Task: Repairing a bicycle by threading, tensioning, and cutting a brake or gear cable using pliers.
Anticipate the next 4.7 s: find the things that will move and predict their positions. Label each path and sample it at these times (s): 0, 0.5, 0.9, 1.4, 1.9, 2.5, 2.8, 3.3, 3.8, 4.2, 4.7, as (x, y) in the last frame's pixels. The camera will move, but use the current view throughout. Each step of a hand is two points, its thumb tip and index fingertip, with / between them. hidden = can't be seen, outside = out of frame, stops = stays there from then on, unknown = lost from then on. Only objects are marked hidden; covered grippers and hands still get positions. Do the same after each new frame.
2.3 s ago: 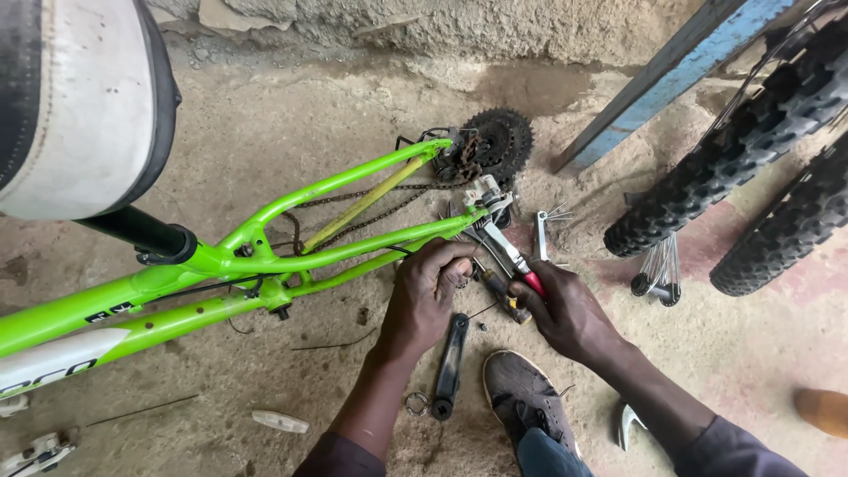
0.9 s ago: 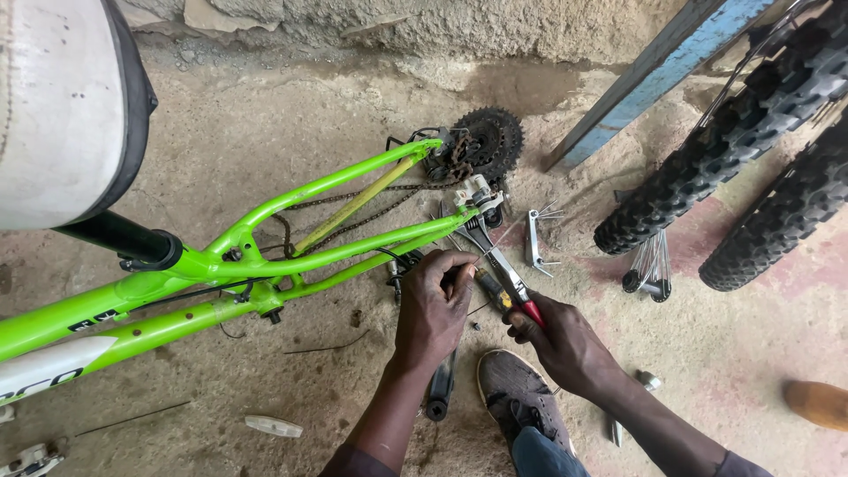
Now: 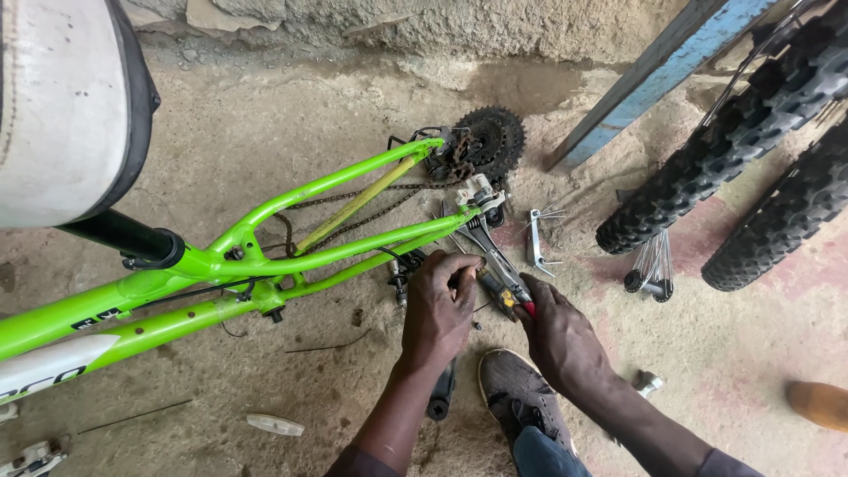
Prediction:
red-handled pliers: (517, 289) (521, 294) (524, 296) (561, 281) (601, 294) stops
thin steel inner cable: (477, 266) (479, 265) (481, 269) (486, 273) (485, 282) (546, 307) (553, 314) (543, 320) (542, 329) (547, 338) (548, 341)
left hand: (472, 272)/(476, 266) (470, 272)/(471, 264) (473, 271)/(474, 265) (477, 279)/(480, 276) (474, 273)/(471, 290) (530, 313)/(528, 308) (533, 326)/(531, 320) (529, 329)/(520, 328) (534, 336)/(527, 329) (545, 346)/(542, 338) (542, 348)/(537, 344)
right hand: (520, 311)/(527, 287) (522, 314)/(529, 283) (526, 313)/(539, 281) (545, 312)/(551, 285) (497, 293)/(494, 292) (565, 313)/(562, 307) (567, 326)/(564, 320) (561, 326)/(564, 321) (551, 326)/(566, 346) (547, 319)/(561, 356) (550, 315)/(564, 363)

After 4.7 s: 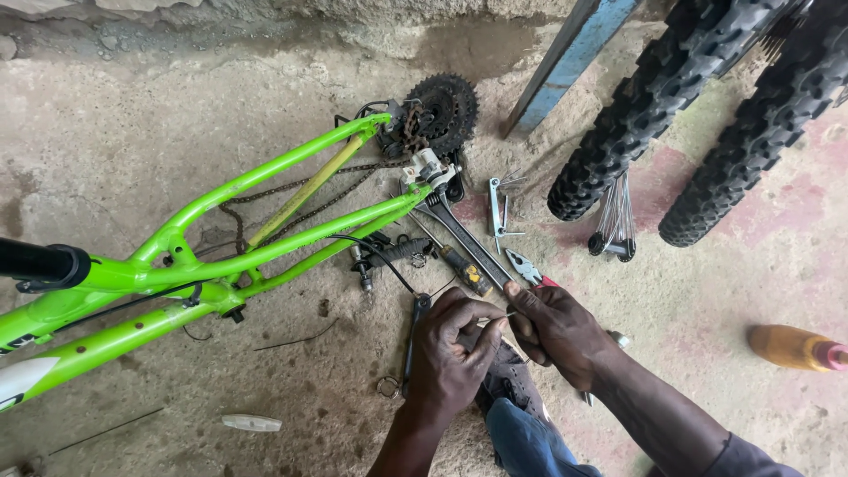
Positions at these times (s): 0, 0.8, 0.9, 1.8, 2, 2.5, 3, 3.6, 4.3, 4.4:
thin steel inner cable: (509, 314) (489, 305) (489, 306) (485, 304) (489, 306) (481, 311) stops
left hand: (502, 322)/(496, 319) (484, 312)/(480, 317) (483, 311)/(480, 316) (479, 309)/(480, 309) (483, 312)/(485, 316) (479, 319)/(474, 310) (485, 327)/(479, 313) (476, 310)/(468, 330) (478, 313)/(473, 322) (478, 315)/(473, 313)
right hand: (511, 287)/(528, 333) (500, 317)/(508, 322) (500, 318)/(506, 325) (500, 311)/(497, 298) (493, 313)/(497, 293) (494, 319)/(495, 315) (499, 317)/(506, 335) (500, 318)/(499, 306) (490, 311)/(496, 324) (486, 301)/(499, 320)

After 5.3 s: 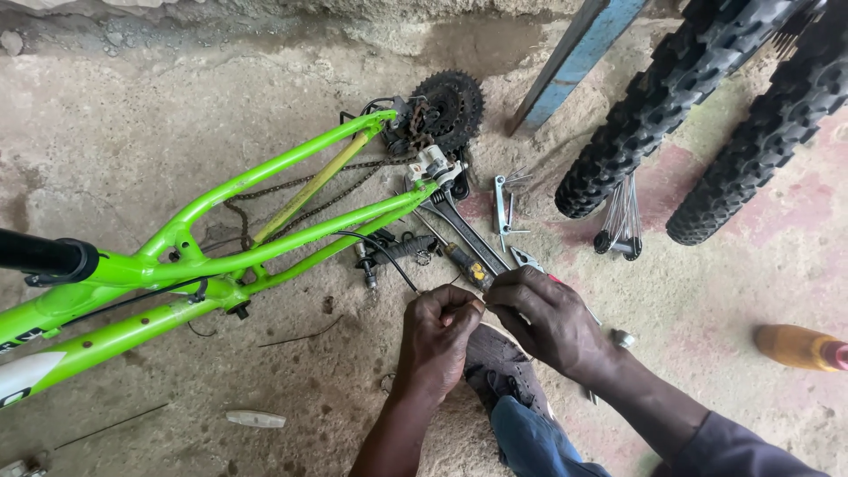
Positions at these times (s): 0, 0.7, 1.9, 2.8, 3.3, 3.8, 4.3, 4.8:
left hand: (480, 308)/(479, 321) (482, 313)/(480, 299) (473, 303)/(473, 322) (480, 308)/(474, 311) stops
right hand: (493, 316)/(490, 299) (501, 299)/(501, 311) (487, 308)/(488, 295) (491, 306)/(497, 311) (488, 301)/(495, 317) (500, 290)/(486, 312) (489, 314)/(487, 295) (491, 310)/(496, 314)

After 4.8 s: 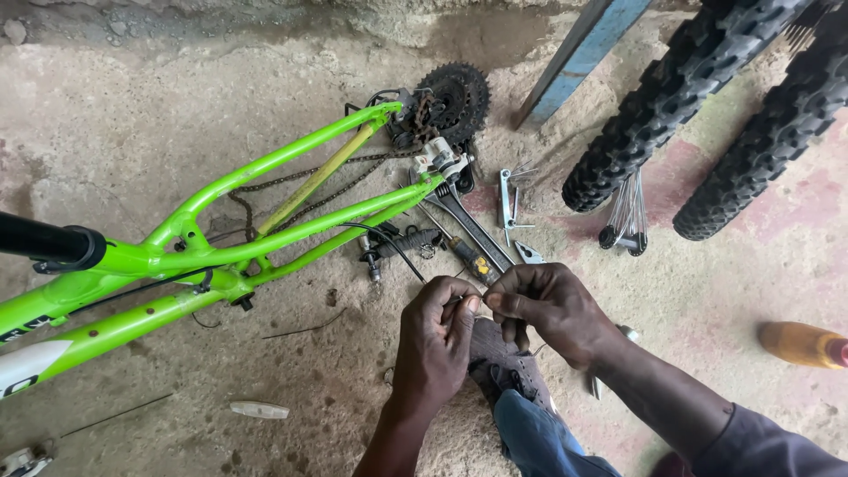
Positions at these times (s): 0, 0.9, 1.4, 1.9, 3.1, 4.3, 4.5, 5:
red-handled pliers: (531, 256) (531, 256) (531, 256) (547, 270) (509, 295) (503, 301) stops
thin steel inner cable: (481, 297) (486, 294) (482, 299) (492, 285) (486, 280) (481, 285) (479, 286) (466, 280)
left hand: (474, 301)/(476, 303) (488, 300)/(486, 298) (480, 298)/(473, 310) (487, 297)/(482, 299) (482, 295)/(482, 291) (481, 297)/(472, 300) (481, 300)/(474, 303) (495, 293)/(460, 276)
right hand: (494, 307)/(498, 311) (510, 270)/(497, 313) (491, 310)/(493, 302) (537, 281)/(549, 267) (515, 340)/(499, 319) (512, 343)/(492, 330) (511, 341)/(500, 337) (510, 341)/(515, 310)

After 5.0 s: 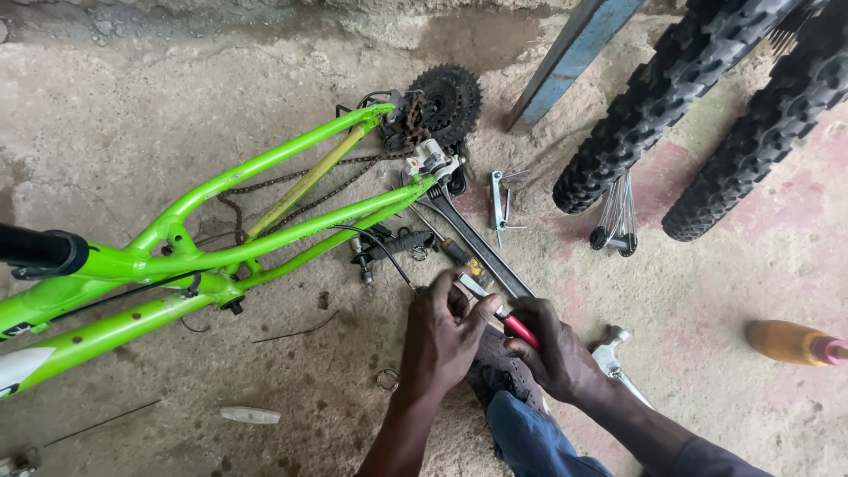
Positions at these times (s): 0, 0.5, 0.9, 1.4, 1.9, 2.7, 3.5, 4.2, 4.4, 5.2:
red-handled pliers: (500, 309) (504, 305) (500, 298) (563, 287) stops
thin steel inner cable: (464, 282) hidden hidden hidden hidden (59, 345) (285, 272) (464, 215) hidden hidden
black cable housing: (376, 241) (376, 241) (376, 241) (376, 241) (374, 237) (228, 300) (228, 281) (236, 271) (246, 270) (239, 302)
left hand: (493, 295)/(458, 278) (508, 294)/(493, 290) (517, 290)/(499, 279) (501, 336)/(469, 278) (170, 354)/(180, 337) (86, 336)/(100, 326) (75, 328)/(84, 323) (140, 305)/(151, 297) (48, 338)/(51, 330) (81, 389)/(102, 373)
right hand: (508, 344)/(513, 312) (507, 324)/(512, 320) (498, 318)/(496, 311) (549, 294)/(581, 258) (445, 233)/(431, 239) (434, 217)/(424, 219) (377, 251)/(379, 240) (350, 236)/(340, 217) (354, 234)/(344, 211) (357, 239)/(355, 210)

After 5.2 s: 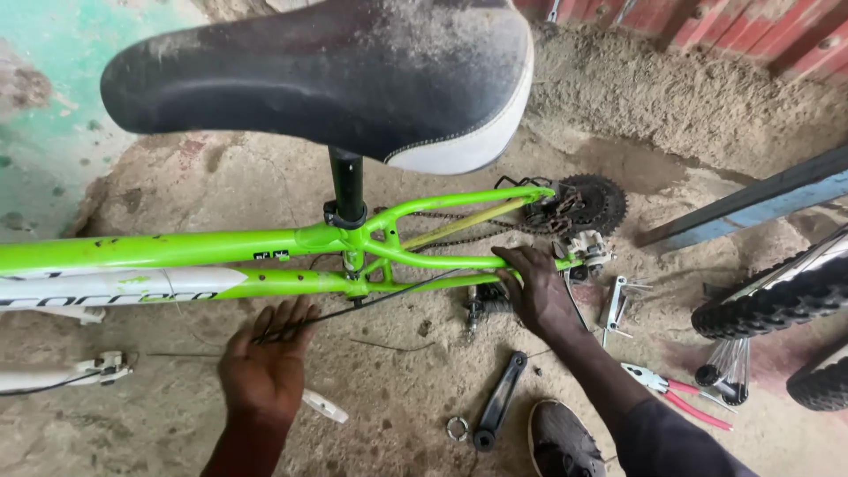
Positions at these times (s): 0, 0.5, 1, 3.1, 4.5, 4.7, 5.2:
black cable housing: (384, 297) (280, 298) (295, 305) (8, 466) hidden hidden outside
left hand: (250, 325)/(268, 317) (189, 304)/(217, 300) (341, 269)/(355, 258) outside outside/(0, 341) outside outside
right hand: (498, 276)/(499, 251) (498, 269)/(496, 249) (495, 267)/(492, 249) outside/(182, 454) unknown

